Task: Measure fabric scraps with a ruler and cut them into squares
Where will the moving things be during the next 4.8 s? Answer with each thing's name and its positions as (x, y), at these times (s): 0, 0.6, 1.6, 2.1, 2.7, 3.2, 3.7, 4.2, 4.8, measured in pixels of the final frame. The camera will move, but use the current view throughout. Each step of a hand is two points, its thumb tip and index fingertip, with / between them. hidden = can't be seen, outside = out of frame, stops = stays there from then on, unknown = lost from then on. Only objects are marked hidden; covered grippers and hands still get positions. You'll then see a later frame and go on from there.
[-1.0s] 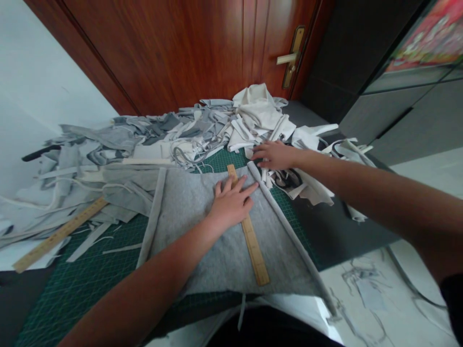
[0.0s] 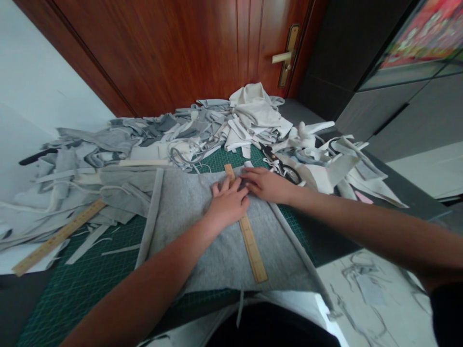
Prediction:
wooden ruler: (245, 225) (247, 216) (250, 199) (251, 201) (250, 207) stops
grey fabric panel with rolled edges: (223, 235) (225, 229) (227, 218) stops
pink tailor's chalk: (364, 199) (364, 199) (364, 199) (364, 199) (364, 199) (364, 199) (364, 199) (369, 198) (375, 198)
left hand: (246, 197)/(251, 189) (235, 193)/(243, 185) (243, 183)/(245, 172) (243, 184)/(244, 173) (243, 188)/(245, 179) (247, 193)/(243, 176) (247, 193)/(241, 176) (248, 194)/(241, 176) (250, 197)/(242, 176)
right hand: (249, 182)/(242, 174) (262, 201)/(251, 196) (260, 230)/(251, 209) (264, 254)/(254, 228) (268, 266)/(255, 242) (267, 255)/(259, 221) (373, 194)/(381, 181) (367, 204)/(360, 193) (371, 202)/(374, 197)

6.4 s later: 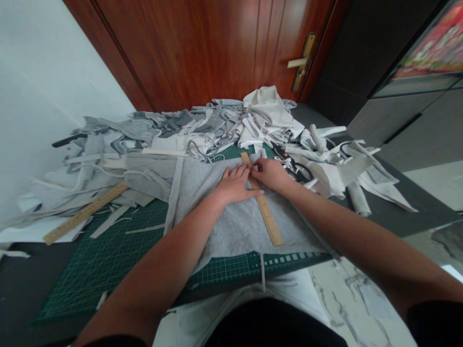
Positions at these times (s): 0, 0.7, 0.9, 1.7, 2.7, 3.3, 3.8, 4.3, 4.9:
pink tailor's chalk: (255, 168) (255, 170) (253, 165) (248, 153) (254, 159) (252, 163) (250, 163) (253, 163) (256, 171)
right hand: (255, 170)/(254, 169) (257, 178)/(250, 169) (256, 175)/(249, 166) (250, 161)/(245, 153) (254, 160)/(254, 156) (251, 167)/(250, 165) (254, 167)/(247, 162) (254, 167)/(250, 164) (257, 174)/(254, 170)

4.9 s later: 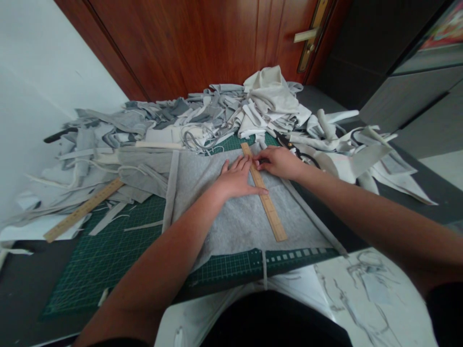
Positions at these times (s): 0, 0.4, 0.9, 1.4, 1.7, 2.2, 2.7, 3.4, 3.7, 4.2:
pink tailor's chalk: (257, 163) (262, 173) (271, 190) (281, 211) (288, 224) (296, 241) (300, 248) (307, 262) (325, 255) (323, 201)
right hand: (259, 166)/(255, 162) (265, 178)/(259, 173) (273, 194)/(266, 190) (283, 215)/(274, 210) (292, 227)/(279, 221) (303, 244)/(285, 236) (308, 251)/(289, 245) (313, 268)/(296, 263) (335, 263)/(312, 253) (330, 209)/(320, 193)

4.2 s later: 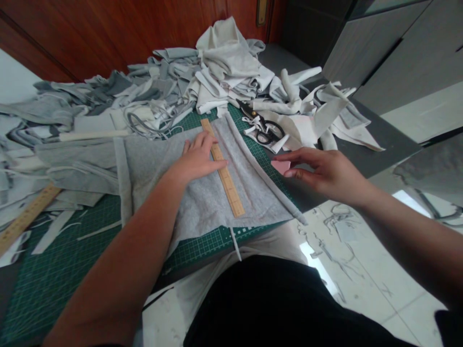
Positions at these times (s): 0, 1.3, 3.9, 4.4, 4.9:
wooden ruler: (223, 169) (208, 169) (210, 174) stops
grey fabric panel with rolled edges: (203, 185) (205, 187) (192, 198) stops
pink tailor's chalk: (281, 167) (383, 139) hidden (417, 147) (417, 147)
black-handled scissors: (260, 121) (260, 121) (299, 99) (319, 120) (335, 107)
left hand: (223, 162)/(218, 142) (210, 160)/(208, 149) (255, 229)/(253, 223) (254, 226)/(252, 226) (253, 226)/(251, 227)
right hand: (287, 174)/(278, 160) (382, 140)/(382, 135) (297, 93)/(298, 113) (316, 115)/(304, 142) unknown

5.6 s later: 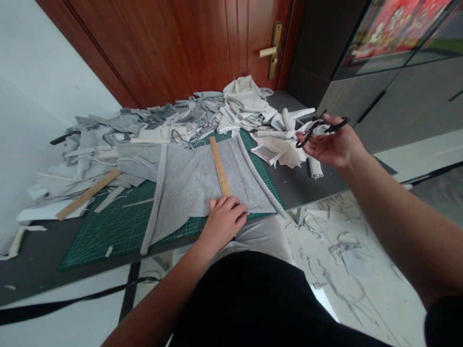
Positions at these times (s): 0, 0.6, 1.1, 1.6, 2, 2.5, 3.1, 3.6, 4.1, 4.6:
black-handled scissors: (318, 123) (321, 118) (282, 143) (313, 140) (374, 152) (309, 193) (299, 171) (344, 166) (347, 172) (305, 246)
small white fabric scrap: hidden hidden (282, 161) (279, 155) (276, 130) hidden hidden hidden hidden hidden
thin white fabric strip: hidden hidden hidden hidden (365, 162) (302, 188) (292, 167) (303, 163) hidden hidden
left hand: (246, 214)/(245, 215) (246, 215)/(245, 214) (281, 165)/(285, 162) (271, 150)/(280, 150) (269, 129)/(275, 128) (256, 196)/(255, 191) (282, 184)/(280, 192) (279, 145)/(278, 149) (269, 130)/(275, 119) (258, 219)/(254, 212)
right hand: (323, 118)/(309, 128) (328, 132)/(318, 130) (288, 168)/(280, 163) (311, 164)/(307, 163) (361, 171)/(357, 170) (326, 224)/(308, 221) (307, 198)/(298, 197) (348, 183)/(332, 185) (349, 197)/(338, 195) (312, 289)/(303, 278)

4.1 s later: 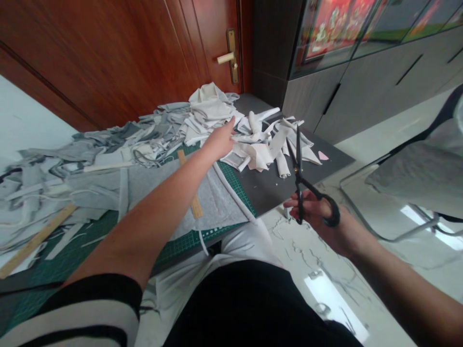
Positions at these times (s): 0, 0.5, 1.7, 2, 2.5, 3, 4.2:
grey fabric panel with rolled edges: (170, 176) (175, 202) stops
black-handled scissors: (300, 177) (267, 263) (250, 261) (248, 262) (248, 260) (251, 258) (246, 254)
left hand: (231, 140)/(236, 129) (230, 235)/(225, 228) (225, 223)/(224, 220) (222, 223)/(224, 224) (226, 223)/(226, 225) (226, 223)/(226, 226) (222, 226)/(225, 226)
right hand: (302, 204)/(297, 200) (268, 316)/(269, 297) (245, 284)/(253, 288) (240, 281)/(253, 290) (239, 284)/(253, 286) (246, 285)/(257, 283) (241, 281)/(255, 281)

